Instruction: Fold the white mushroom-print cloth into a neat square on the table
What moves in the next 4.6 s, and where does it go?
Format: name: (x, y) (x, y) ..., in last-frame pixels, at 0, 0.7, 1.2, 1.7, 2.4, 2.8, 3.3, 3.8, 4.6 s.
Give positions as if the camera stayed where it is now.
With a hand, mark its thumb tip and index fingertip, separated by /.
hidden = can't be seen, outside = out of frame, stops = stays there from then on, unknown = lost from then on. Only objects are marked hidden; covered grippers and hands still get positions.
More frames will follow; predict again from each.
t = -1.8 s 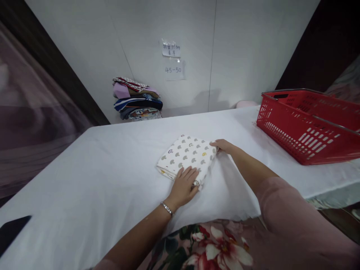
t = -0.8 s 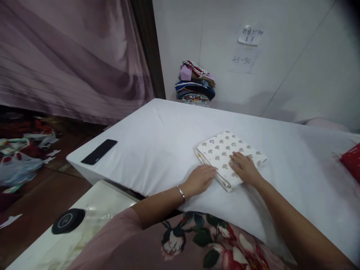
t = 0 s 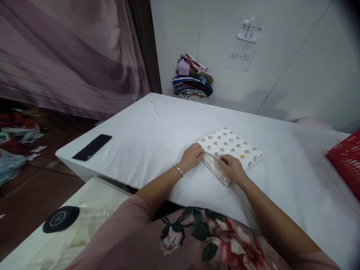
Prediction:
left hand: (202, 153)/(204, 155) (205, 154)/(206, 156) (203, 152)/(206, 154) (199, 152)/(205, 152) (200, 148)/(202, 149) (198, 145)/(202, 147) (199, 148)/(202, 150) (203, 153)/(204, 156) (201, 152)/(203, 154)
right hand: (220, 160)/(217, 161) (216, 161)/(214, 160) (215, 160)/(213, 160) (215, 159)/(210, 152) (213, 157)/(209, 153) (211, 157)/(208, 153) stops

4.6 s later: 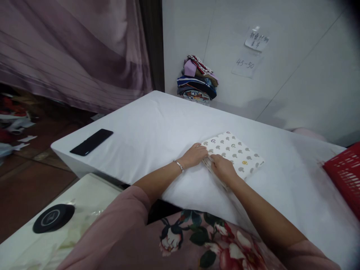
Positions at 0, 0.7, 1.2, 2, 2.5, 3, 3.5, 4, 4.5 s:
white mushroom-print cloth: (231, 157) (229, 155) (232, 155) (223, 160) (225, 160) (242, 157) (243, 156) (242, 156) (239, 154)
left hand: (205, 155)/(206, 157) (203, 155)/(207, 157) (220, 152)/(223, 148) (223, 159)/(222, 149) (218, 149)/(215, 140) (230, 166)/(224, 152) (228, 165)/(223, 155) (227, 164)/(223, 163) (222, 161)/(222, 165)
right hand: (214, 162)/(211, 158) (212, 162)/(208, 159) (207, 164)/(204, 160) (240, 154)/(241, 149) (235, 143)/(238, 143) (240, 134)/(244, 129) (230, 148)/(230, 143) (231, 150)/(229, 147) (229, 145)/(228, 141)

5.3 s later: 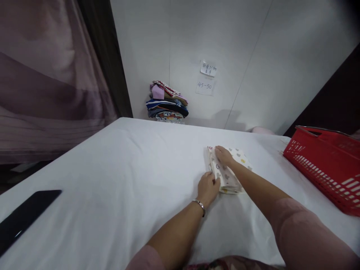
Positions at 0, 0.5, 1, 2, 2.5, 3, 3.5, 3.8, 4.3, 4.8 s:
white mushroom-print cloth: (230, 167) (233, 171) (231, 171) (233, 169) (233, 172) (238, 179) (233, 177) (235, 177) (238, 177) (239, 178)
left hand: (217, 179)/(217, 185) (205, 152)/(205, 145) (210, 147)/(212, 146) (216, 162)/(206, 157) (211, 167)/(201, 162) (223, 172)/(221, 175) (218, 171)/(212, 169) (217, 171)/(210, 166) (237, 198)/(237, 198) (237, 193)/(234, 197)
right hand: (216, 150)/(215, 148) (242, 158)/(244, 154) (241, 160)/(243, 156) (251, 170)/(254, 167) (253, 179)/(255, 174) (254, 175)/(252, 170) (252, 172)/(254, 168) (262, 178)/(260, 173) (268, 203)/(263, 199) (268, 200)/(262, 199)

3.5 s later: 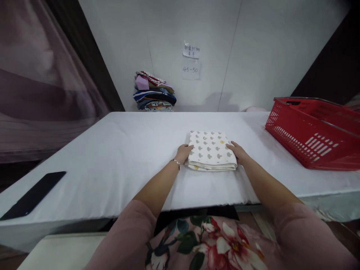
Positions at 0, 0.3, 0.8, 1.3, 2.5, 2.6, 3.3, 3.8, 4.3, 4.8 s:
left hand: (195, 146)/(192, 147) (193, 147)/(188, 144) (207, 164)/(208, 165) (207, 160)/(206, 164) (212, 165)/(213, 164) (212, 165)/(212, 165) (211, 162)/(213, 164) (211, 161)/(211, 165) (212, 164)/(213, 163) (211, 163)/(209, 163)
right hand: (226, 145)/(231, 142) (233, 148)/(234, 145) (233, 166)/(230, 163) (234, 164)/(230, 164) (233, 165)/(228, 164) (233, 165)/(228, 164) (227, 165)/(224, 162) (228, 163)/(227, 165) stops

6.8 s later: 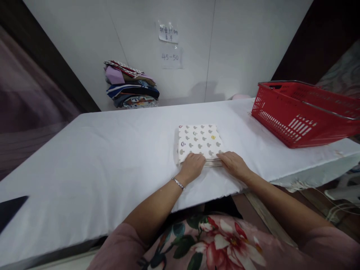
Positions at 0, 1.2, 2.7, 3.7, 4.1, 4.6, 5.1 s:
white mushroom-print cloth: (200, 145) (200, 144) (198, 147) (194, 141) stops
left hand: (204, 161)/(204, 163) (190, 162)/(196, 162) (196, 171)/(194, 166) (193, 170)/(194, 161) (191, 169)/(193, 157) (189, 167)/(192, 158) (187, 165)/(191, 158)
right hand: (222, 160)/(216, 156) (219, 165)/(216, 161) (183, 134)/(184, 130) (185, 123)/(192, 125) (181, 122)/(184, 121) (173, 135)/(177, 128) (197, 135)/(200, 128)

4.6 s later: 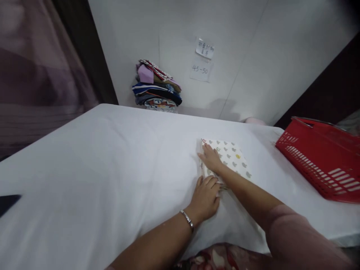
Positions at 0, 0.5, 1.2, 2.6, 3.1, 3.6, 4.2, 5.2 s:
white mushroom-print cloth: (225, 163) (224, 164) (227, 164) (234, 167) (236, 171) (236, 169) (237, 166) (220, 173)
left hand: (219, 198)/(223, 188) (216, 194)/(221, 186) (210, 179)/(211, 173) (223, 199)/(228, 201) (222, 205)/(228, 203) (211, 178)/(212, 174) (206, 154)/(207, 143) (192, 182)/(196, 166)
right hand: (199, 151)/(202, 143) (225, 157)/(228, 149) (241, 159)/(245, 157) (236, 183)/(231, 181) (230, 198)/(231, 185) unknown

